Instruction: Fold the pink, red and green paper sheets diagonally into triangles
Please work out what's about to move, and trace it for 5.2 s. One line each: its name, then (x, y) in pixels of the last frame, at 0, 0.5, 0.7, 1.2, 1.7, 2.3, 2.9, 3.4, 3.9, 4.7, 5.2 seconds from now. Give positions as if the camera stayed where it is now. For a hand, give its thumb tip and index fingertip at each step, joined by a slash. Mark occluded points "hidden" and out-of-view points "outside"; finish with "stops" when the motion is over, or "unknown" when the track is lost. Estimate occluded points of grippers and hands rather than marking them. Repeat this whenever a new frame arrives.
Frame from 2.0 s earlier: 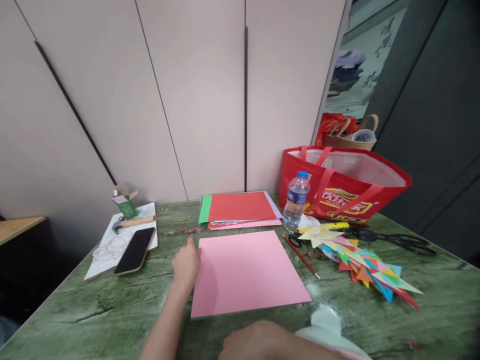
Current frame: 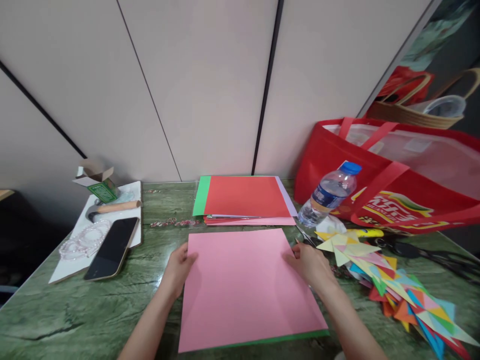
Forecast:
pink, red and green backing sheets: (274, 338) (262, 305) (264, 323) (295, 346) outside stops
dark red pencil: hidden hidden hidden hidden hidden (309, 285) hidden hidden (328, 280) (328, 280) hidden
small black-handled scissors: (307, 237) (307, 237) (307, 237) (307, 237) (307, 237) (307, 237) (307, 239) (311, 245) (315, 252) stops
left hand: (205, 253)/(204, 245) (200, 246)/(198, 239) (201, 246)/(192, 234) (200, 250)/(200, 240) (196, 261)/(203, 249) (204, 289)/(209, 260) (194, 351)/(223, 284) outside/(220, 290) (197, 308)/(200, 316) (212, 288)/(217, 288) (213, 307)/(215, 293)
right hand: (287, 252)/(291, 257) (290, 246)/(288, 245) (291, 250)/(290, 250) (305, 252)/(304, 249) (311, 267)/(307, 262) (307, 258)/(295, 261) (314, 246)/(309, 240) (285, 249)/(280, 240) (271, 291)/(262, 252) (273, 295)/(262, 254) (269, 237)/(264, 228)

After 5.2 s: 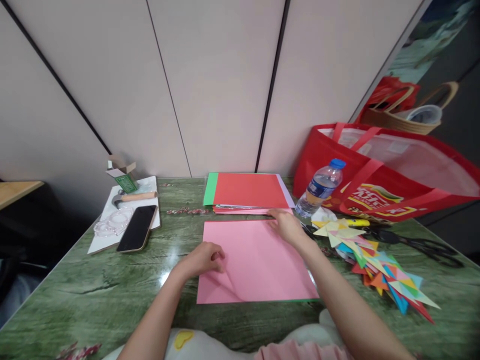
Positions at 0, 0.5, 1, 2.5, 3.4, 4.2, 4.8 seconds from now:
left hand: (223, 271)/(224, 262) (224, 271)/(223, 261) (224, 272)/(224, 261) (223, 271)/(226, 257) (224, 271)/(227, 257) (224, 243)/(219, 243) (226, 245)/(233, 232)
right hand: (269, 221)/(265, 215) (270, 210)/(267, 209) (273, 209)/(271, 210) (278, 203)/(275, 206) (270, 207)/(271, 208) (221, 265)/(229, 251) (252, 235)/(253, 227)

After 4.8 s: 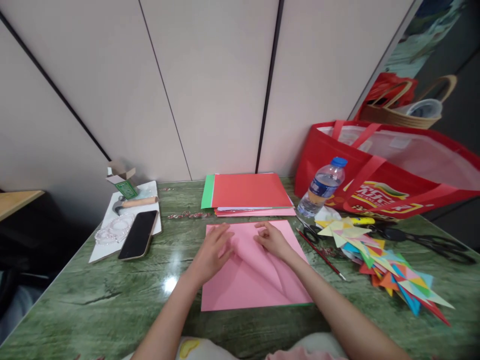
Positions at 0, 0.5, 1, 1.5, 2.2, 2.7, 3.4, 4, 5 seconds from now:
left hand: (229, 249)/(236, 235) (233, 246)/(248, 235) (225, 249)/(239, 240) (225, 256)/(240, 244) (238, 252)/(250, 242) (232, 251)/(245, 240) (238, 256)/(239, 243) (232, 254)/(232, 242) (228, 262)/(222, 242)
right hand: (255, 237)/(256, 229) (257, 233)/(257, 237) (253, 244)/(249, 248) (261, 245)/(255, 243) (270, 242)/(267, 238) (267, 239)/(263, 237) (268, 242)/(265, 241) (269, 245)/(268, 246) (269, 245)/(268, 246)

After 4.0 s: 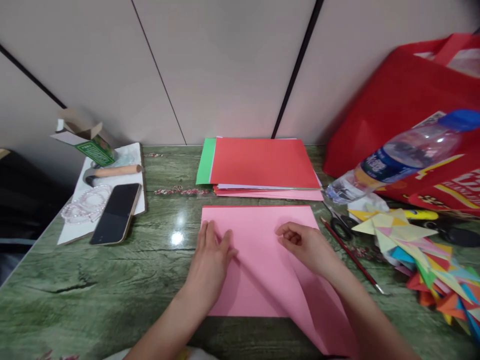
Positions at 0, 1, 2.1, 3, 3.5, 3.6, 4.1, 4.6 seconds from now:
left hand: (230, 248)/(231, 232) (225, 255)/(219, 230) (223, 252)/(221, 229) (225, 246)/(225, 226) stops
right hand: (280, 239)/(277, 238) (280, 239)/(277, 238) (280, 237)/(277, 236) (281, 234)/(278, 235) (280, 234)/(277, 233) (280, 234)/(276, 232) (284, 234)/(275, 225) (285, 234)/(275, 223)

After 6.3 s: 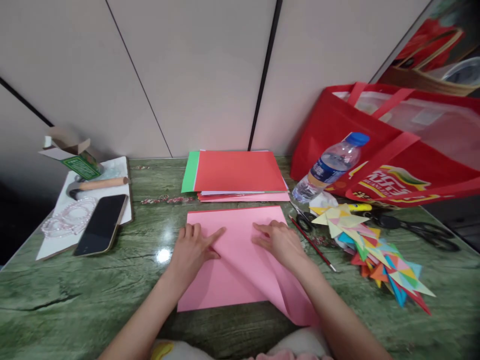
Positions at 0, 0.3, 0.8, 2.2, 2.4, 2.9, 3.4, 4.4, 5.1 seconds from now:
left hand: (215, 253)/(224, 228) (215, 257)/(219, 228) (214, 258)/(213, 229) (241, 268)/(239, 247) (249, 257)/(253, 248) (254, 278)/(265, 256) (264, 281)/(251, 239) (265, 283)/(254, 248) (256, 280)/(251, 248)
right hand: (255, 239)/(255, 226) (257, 240)/(254, 225) (258, 241)/(255, 227) (258, 241)/(255, 226) (258, 242)/(255, 226) (259, 243)/(255, 225) (260, 242)/(254, 227) (260, 247)/(254, 226) (256, 250)/(254, 227)

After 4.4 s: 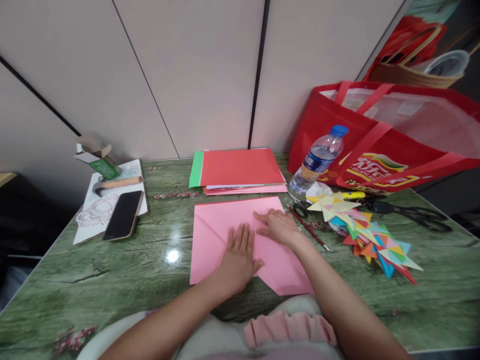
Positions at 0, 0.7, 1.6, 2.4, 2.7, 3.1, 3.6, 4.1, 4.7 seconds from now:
pink paper sheet: (259, 240) (258, 241) (255, 240) (254, 241) (255, 241) (254, 242) (253, 241) (248, 235) (249, 229)
left hand: (264, 261)/(254, 232) (256, 259)/(251, 232) (251, 252)/(241, 226) (217, 229)/(209, 210) (201, 217)/(198, 204) (193, 212)/(193, 203) (204, 218)/(199, 213) (195, 207)/(191, 211) (195, 208)/(194, 203)
right hand: (259, 230)/(254, 214) (256, 233)/(254, 215) (245, 228)/(245, 211) (245, 228)/(246, 211) (245, 228)/(246, 211) (245, 228)/(245, 212) (244, 229)/(242, 216) (229, 246)/(227, 224) (229, 240)/(221, 234)

